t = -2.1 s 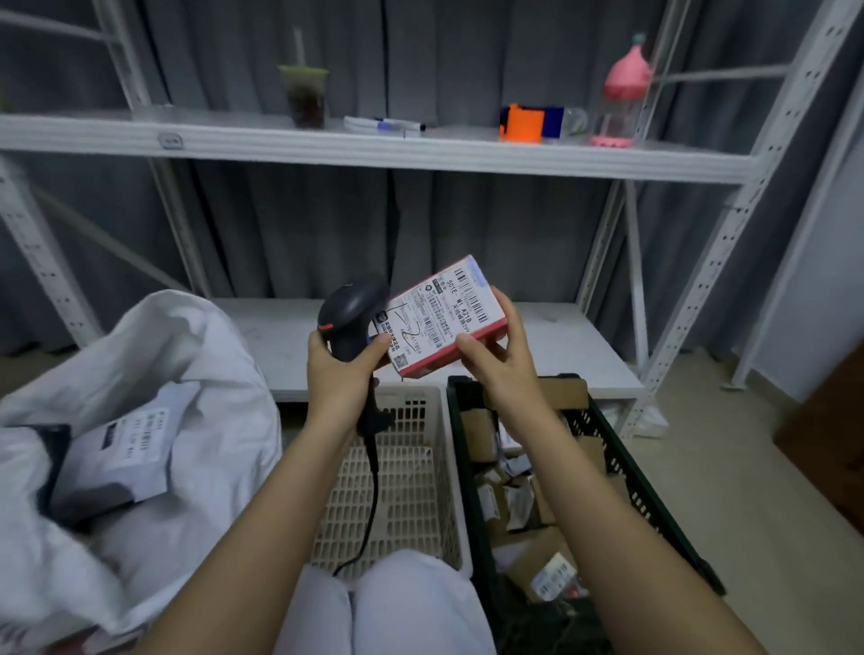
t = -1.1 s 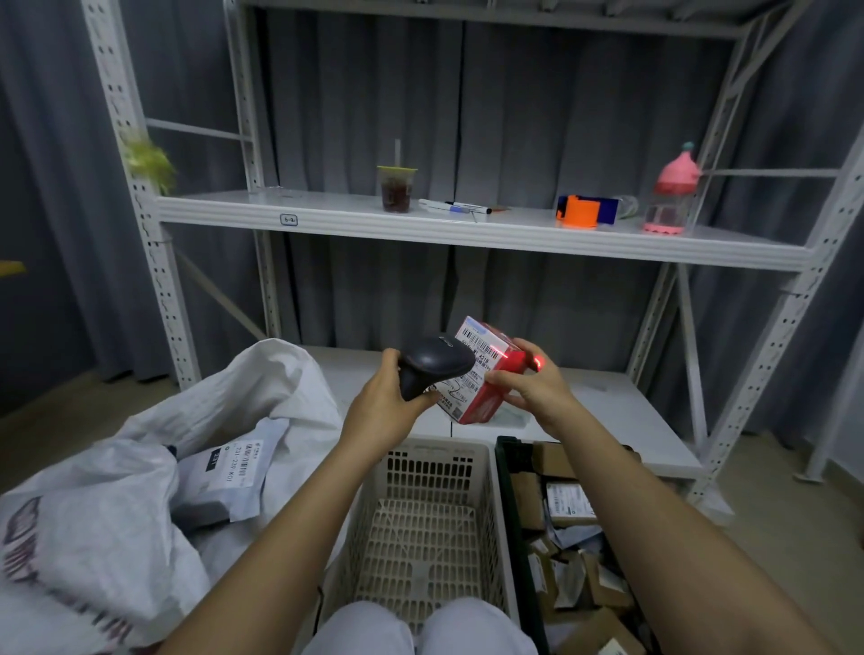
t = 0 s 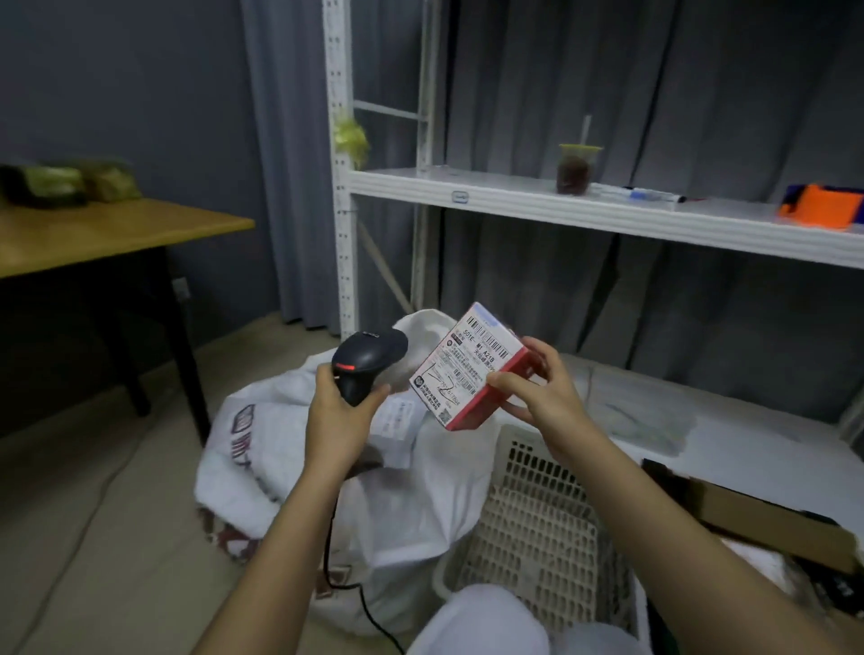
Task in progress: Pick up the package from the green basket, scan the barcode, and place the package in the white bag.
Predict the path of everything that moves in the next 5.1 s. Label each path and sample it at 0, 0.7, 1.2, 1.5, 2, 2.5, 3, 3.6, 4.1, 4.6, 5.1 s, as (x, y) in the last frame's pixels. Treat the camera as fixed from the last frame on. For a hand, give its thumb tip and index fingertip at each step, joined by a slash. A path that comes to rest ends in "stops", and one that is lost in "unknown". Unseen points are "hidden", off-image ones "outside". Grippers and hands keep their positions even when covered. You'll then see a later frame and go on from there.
black barcode scanner: (365, 359) (243, 385) (199, 380) (200, 336) (168, 369) (221, 355) (229, 371) (166, 327) (243, 355) (390, 372) (659, 438)
red box with white label: (470, 367) (329, 403) (382, 377) (343, 381) (307, 396) (332, 406) stops
large white woven bag: (344, 466) (368, 458) (364, 455) (358, 449) (350, 445) (355, 454) (365, 446) (333, 425) (311, 464) (330, 449) (330, 449)
left hand: (391, 383)/(356, 365) (273, 397)/(235, 388) (229, 402)/(196, 382) (234, 362)/(201, 341) (200, 393)/(166, 373) (254, 366)/(217, 362) (246, 399)/(221, 382) (205, 343)/(164, 335) (273, 376)/(236, 362) (419, 405)/(381, 380) (666, 473)/(637, 441)
right hand: (490, 379)/(515, 341) (303, 399)/(334, 371) (363, 387)/(397, 345) (324, 382)/(349, 338) (296, 426)/(298, 379) (364, 370)/(353, 333) (353, 356)/(351, 357) (348, 339)/(351, 308) (430, 442)/(476, 411) (480, 391)/(484, 372) (733, 563)/(729, 543)

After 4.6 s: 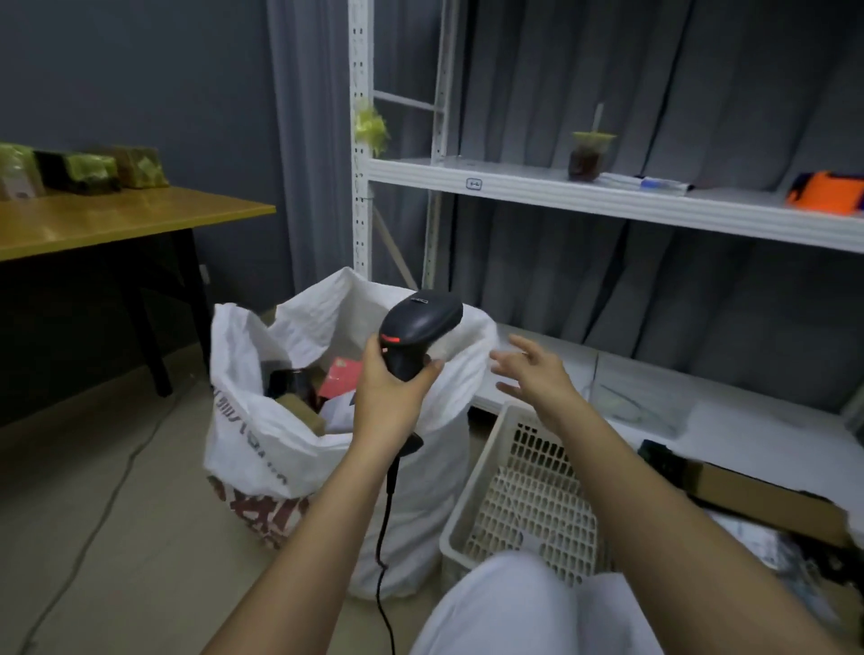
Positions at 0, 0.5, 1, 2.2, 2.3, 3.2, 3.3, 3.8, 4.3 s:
black barcode scanner: (416, 328) (663, 399) (724, 497) (702, 422) (682, 404) (581, 320) (588, 335) (584, 363) (565, 352)
small narrow cardboard box: hidden outside outside (754, 475) (738, 446) (658, 343) (655, 346) (639, 355) (622, 338)
left hand: (441, 358)/(408, 336) (668, 430)/(642, 401) (729, 525)/(708, 486) (717, 456)/(692, 422) (700, 439)/(673, 406) (596, 348)/(569, 318) (595, 364)/(570, 328) (594, 394)/(562, 362) (579, 382)/(544, 354)
right hand: (496, 355)/(499, 339) (731, 521)/(728, 504) outside (807, 482)/(726, 474) (793, 451)/(704, 448) (674, 375)/(683, 343) (671, 377)/(679, 346) (662, 383)/(668, 352) (646, 368)/(654, 335)

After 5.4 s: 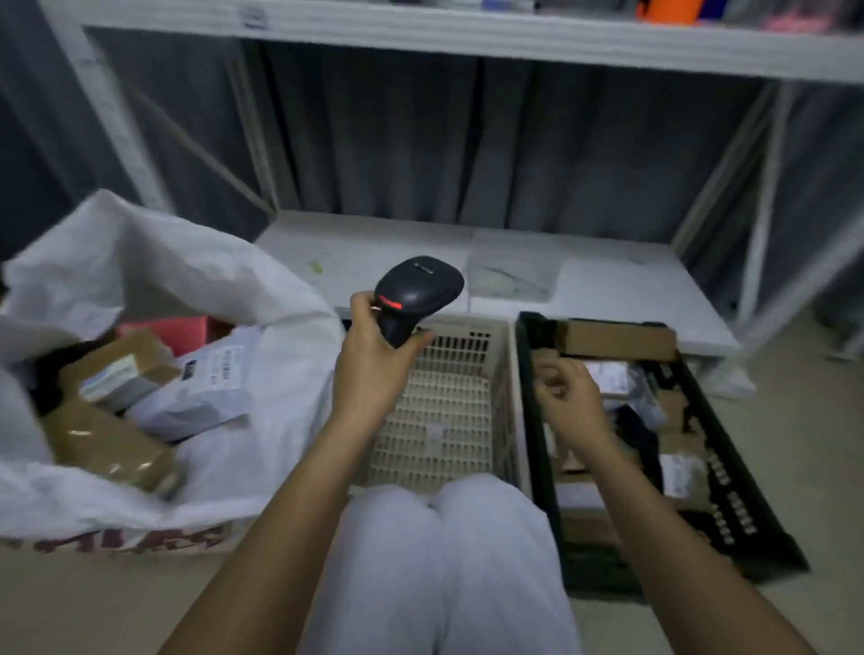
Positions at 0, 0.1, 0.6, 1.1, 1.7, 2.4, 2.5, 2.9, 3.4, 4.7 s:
black barcode scanner: (414, 293) (486, 302) (576, 370) (570, 376) (554, 376) (516, 309) (501, 290) (450, 250) (429, 215) (462, 261)
long cardboard box with handwritten label: (581, 497) (581, 497) (581, 497) (580, 491) (585, 486) (603, 357) (590, 343) (521, 267) (500, 239) (529, 234)
left hand: (432, 328)/(390, 302) (499, 336)/(464, 308) (587, 394)/(562, 367) (581, 399)/(557, 374) (566, 399)/(541, 375) (537, 338)/(504, 310) (521, 318)/(485, 292) (485, 280)/(443, 258) (455, 256)/(416, 214) (478, 297)/(439, 260)
right hand: (536, 383)/(532, 368) (587, 417)/(587, 410) (612, 494)/(626, 474) (566, 496)/(576, 489) (573, 507)/(579, 457) (671, 362)/(655, 361) (651, 347)/(656, 330) (549, 326)/(563, 302) (509, 295)/(531, 267) (517, 285)/(553, 258)

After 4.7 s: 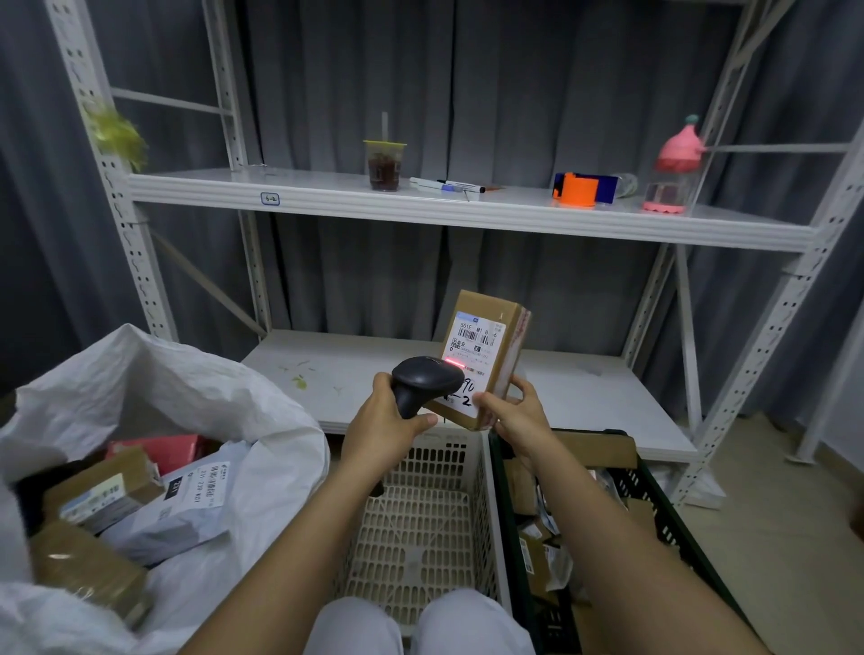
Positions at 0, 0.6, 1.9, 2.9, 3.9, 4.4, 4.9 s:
black barcode scanner: (423, 382) (273, 369) (494, 419) (498, 457) (426, 391) (360, 361) (334, 352)
long cardboard box with handwritten label: (478, 358) (390, 320) hidden hidden (119, 439) stops
taped cardboard box with white label: (535, 562) (535, 562) (535, 562) (532, 556) (475, 396) (422, 375) (403, 372)
left hand: (436, 411)/(404, 382) (306, 393)/(262, 373) (509, 444)/(484, 418) (510, 478)/(491, 457) (454, 412)/(423, 396) (387, 387)/(354, 362) (362, 378)/(322, 353)
right hand: (471, 399)/(501, 375) (375, 370)/(407, 341) (557, 526)/(554, 524) (520, 574)/(553, 562) (487, 415)/(513, 402) (427, 381)/(474, 350) (398, 380)/(449, 333)

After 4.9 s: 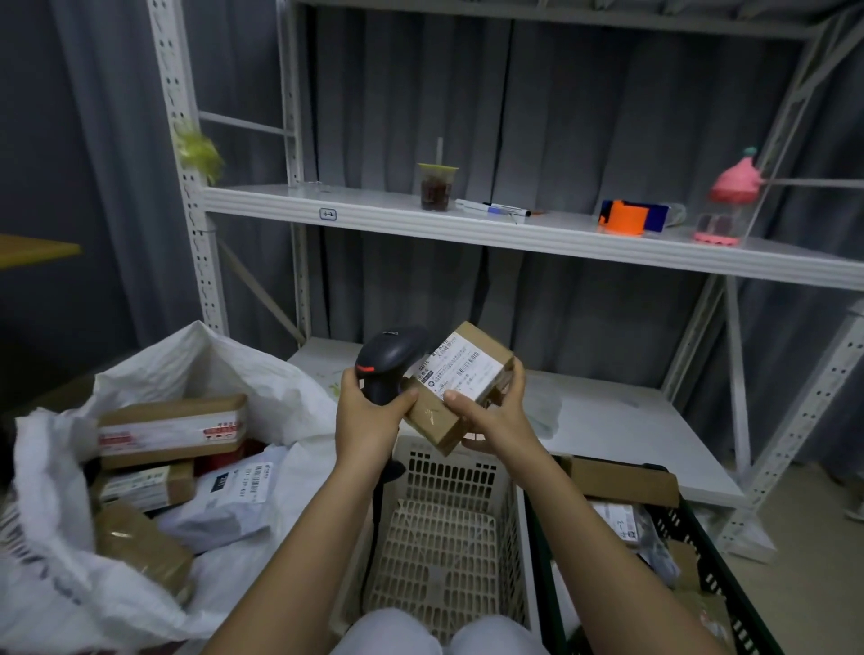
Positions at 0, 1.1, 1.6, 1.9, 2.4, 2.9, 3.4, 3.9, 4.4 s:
black barcode scanner: (390, 361) (425, 372) (426, 379) (395, 371) (115, 429) (303, 420) (530, 449) (557, 489) (548, 485)
taped cardboard box with white label: (456, 385) (487, 358) (480, 359) (458, 356) (238, 405) (218, 494) stops
cardboard box with yellow-marked label: (615, 571) (615, 571) (615, 571) (615, 571) (615, 571) (615, 571) (615, 571) (612, 588) (607, 536)
left hand: (415, 387)/(379, 361) (436, 405)/(408, 373) (437, 407)/(408, 378) (413, 402)/(380, 374) (160, 450)/(105, 433) (325, 448)/(292, 426) (544, 478)/(522, 445) (569, 515)/(552, 488) (562, 510)/(543, 482)
right hand: (450, 392)/(500, 350) (493, 386)/(513, 371) (489, 390)/(509, 375) (467, 381)/(486, 372) (246, 455)/(261, 375) (365, 455)/(358, 426) (598, 581)/(595, 574) (600, 613)/(595, 570) (605, 572)/(634, 527)

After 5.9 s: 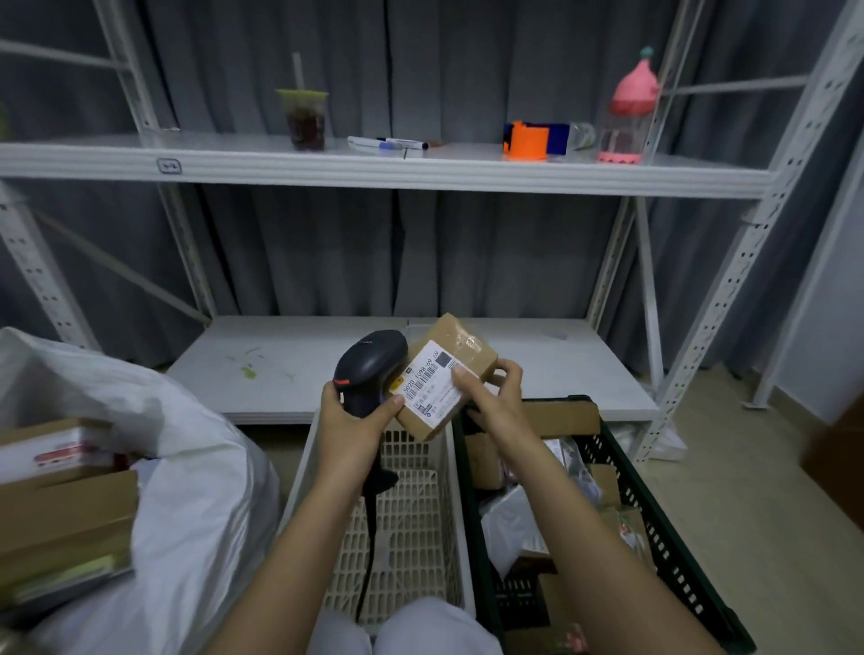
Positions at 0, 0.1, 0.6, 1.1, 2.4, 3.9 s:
black barcode scanner: (369, 367) (359, 356) (342, 329) (331, 373) outside outside
cardboard box with yellow-marked label: (440, 377) (432, 375) (424, 368) (424, 354) outside hidden
large white woven bag: (121, 500) (121, 500) (121, 500) (121, 500) (121, 500) (15, 557)
left hand: (402, 393)/(363, 368) (390, 385)/(353, 359) (369, 360)/(330, 327) (349, 408)/(315, 373) outside outside
right hand: (448, 370)/(479, 358) (455, 362)/(476, 365) (441, 398)/(463, 380) (424, 387)/(451, 371) outside/(5, 364) (69, 381)/(77, 384)

